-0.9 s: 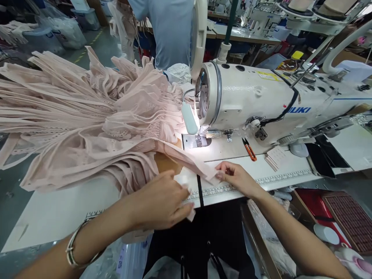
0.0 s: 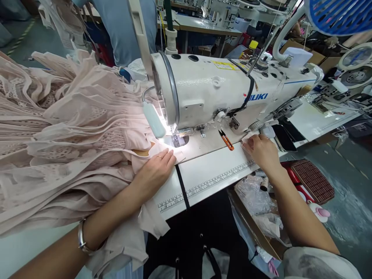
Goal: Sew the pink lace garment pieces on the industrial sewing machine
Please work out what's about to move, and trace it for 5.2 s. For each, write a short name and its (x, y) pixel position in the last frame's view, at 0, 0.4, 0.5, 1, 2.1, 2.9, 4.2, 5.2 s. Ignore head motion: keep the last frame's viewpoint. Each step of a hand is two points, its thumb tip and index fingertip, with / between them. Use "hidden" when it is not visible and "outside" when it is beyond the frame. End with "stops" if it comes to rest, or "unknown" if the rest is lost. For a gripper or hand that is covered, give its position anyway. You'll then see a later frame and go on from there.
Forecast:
pink lace garment piece: (152, 151) (152, 150) (153, 151) (150, 157) (153, 154) (148, 159) (147, 154) (143, 138)
small pink fabric tab: (249, 139) (248, 139) (248, 137) (191, 150) (177, 150) (175, 149) (177, 142) (172, 143)
left hand: (167, 161)/(175, 158) (167, 160)/(177, 153) (169, 160)/(178, 153) (170, 159)/(178, 149) (171, 162)/(182, 154) (175, 157)/(178, 159) (174, 153)/(182, 148) (166, 148)/(171, 148)
right hand: (246, 143)/(250, 140) (246, 140)/(250, 138) (248, 139)/(249, 139) (202, 142)/(202, 142) (184, 144)/(186, 148) (186, 148)/(177, 149) (190, 145)/(176, 143) (191, 147)/(180, 149)

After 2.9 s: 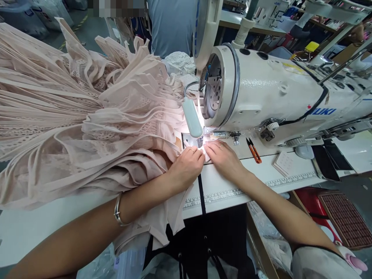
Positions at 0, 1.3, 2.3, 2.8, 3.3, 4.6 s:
pink lace garment piece: (172, 153) (171, 148) (171, 132) (171, 135) (171, 137) (170, 133)
small pink fabric tab: (206, 152) (209, 144) (205, 144) (208, 147) (206, 147) (204, 142)
left hand: (199, 157)/(200, 160) (198, 154)/(206, 149) (192, 146)/(195, 148) (196, 151)/(201, 150) (198, 152)/(196, 155) (196, 150)/(198, 149)
right hand: (211, 151)/(200, 149) (214, 148)/(199, 142) (215, 151)/(202, 150) (218, 148)/(205, 147) (215, 150)/(204, 153) (214, 151)/(200, 148)

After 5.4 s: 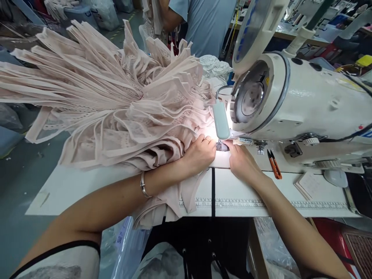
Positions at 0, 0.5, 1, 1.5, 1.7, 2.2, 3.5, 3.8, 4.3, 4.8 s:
pink lace garment piece: (191, 133) (191, 126) (191, 125) (193, 125) (193, 124) (192, 125) hidden hidden hidden hidden
pink lace garment piece: hidden hidden hidden hidden hidden hidden (189, 151) (192, 150) (198, 149) (195, 143)
small pink fabric tab: hidden hidden hidden hidden hidden (313, 184) (313, 184) (313, 184) (312, 184) (252, 165)
left hand: (209, 147)/(208, 152) (215, 143)/(216, 140) (215, 144)/(217, 139) (213, 144)/(216, 140) (214, 144)/(216, 140) (213, 143)/(215, 140) (199, 168)/(208, 168) (214, 162)/(211, 167) (199, 165)/(216, 162) (209, 155)/(222, 156)
right hand: (232, 154)/(222, 142) (234, 154)/(223, 148) (235, 155)/(220, 146) (234, 155)/(219, 144) (233, 154)/(220, 144) (233, 154)/(220, 144) (280, 175)/(278, 172) (309, 183)/(309, 188) (305, 186)/(304, 184) (260, 166)/(252, 167)

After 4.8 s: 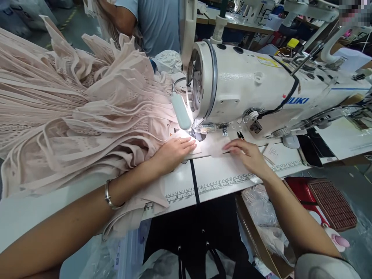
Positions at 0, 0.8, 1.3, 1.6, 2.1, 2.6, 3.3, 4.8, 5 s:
pink lace garment piece: (169, 139) (165, 142) (169, 149) (169, 148) (167, 149) (166, 148) (165, 145) (162, 134) (162, 132)
small pink fabric tab: (220, 147) (196, 148) (198, 147) (198, 146) (199, 145) (199, 144) (199, 142) (194, 139) (197, 139)
left hand: (184, 149)/(197, 147) (185, 147)/(191, 143) (189, 156)/(198, 148) (191, 154)/(199, 147) (194, 153)/(200, 149) (192, 153)/(200, 146) (192, 150)/(199, 144) (188, 143)/(188, 146) (185, 143)/(192, 140)
right hand: (229, 147)/(224, 150) (199, 141)/(200, 145) (202, 141)/(202, 145) (201, 143)/(198, 147) (206, 143)/(194, 141) (204, 143)/(194, 143) (206, 143)/(194, 139) (207, 144)/(195, 144) (209, 141)/(196, 142)

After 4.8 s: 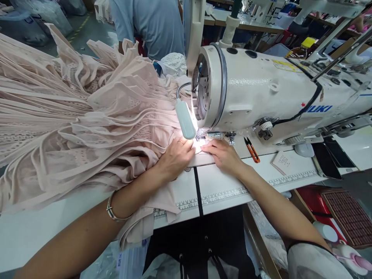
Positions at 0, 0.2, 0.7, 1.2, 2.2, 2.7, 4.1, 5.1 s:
pink lace garment piece: (166, 139) (166, 137) (166, 138) (166, 138) (166, 138) (167, 133) (167, 125) (167, 124)
small pink fabric tab: (199, 146) (201, 146) (201, 148) (200, 148) (200, 146) (202, 153) (206, 152) (204, 150)
left hand: (192, 150)/(192, 152) (189, 150)/(196, 146) (194, 152)/(196, 155) (191, 155)/(196, 154) (192, 150)/(194, 150) (192, 146)/(192, 146) (192, 146)/(193, 140) (192, 146)/(193, 139)
right hand: (212, 151)/(199, 150) (214, 148)/(201, 148) (215, 148)/(202, 150) (210, 154)/(200, 160) (210, 152)/(197, 150) (212, 150)/(197, 144) (214, 149)/(200, 144) (212, 148)/(199, 142)

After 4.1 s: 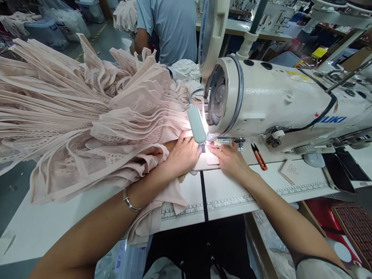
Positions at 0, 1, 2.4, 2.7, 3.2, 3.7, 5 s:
pink lace garment piece: hidden hidden (177, 156) (182, 152) (186, 152) (179, 152) (181, 159)
small pink fabric tab: hidden (294, 172) (294, 172) (296, 171) (283, 165) (231, 153) (211, 158)
left hand: (199, 150)/(200, 143) (199, 149)/(201, 143) (192, 182)/(212, 178) (184, 170)/(191, 164) (194, 168)/(206, 159) (194, 165)/(204, 157) (202, 169)/(210, 159)
right hand: (221, 154)/(206, 148) (218, 153)/(206, 146) (225, 183)/(226, 188) (278, 168)/(283, 166) (295, 157)/(291, 158) (226, 159)/(227, 166) (213, 153)/(212, 156)

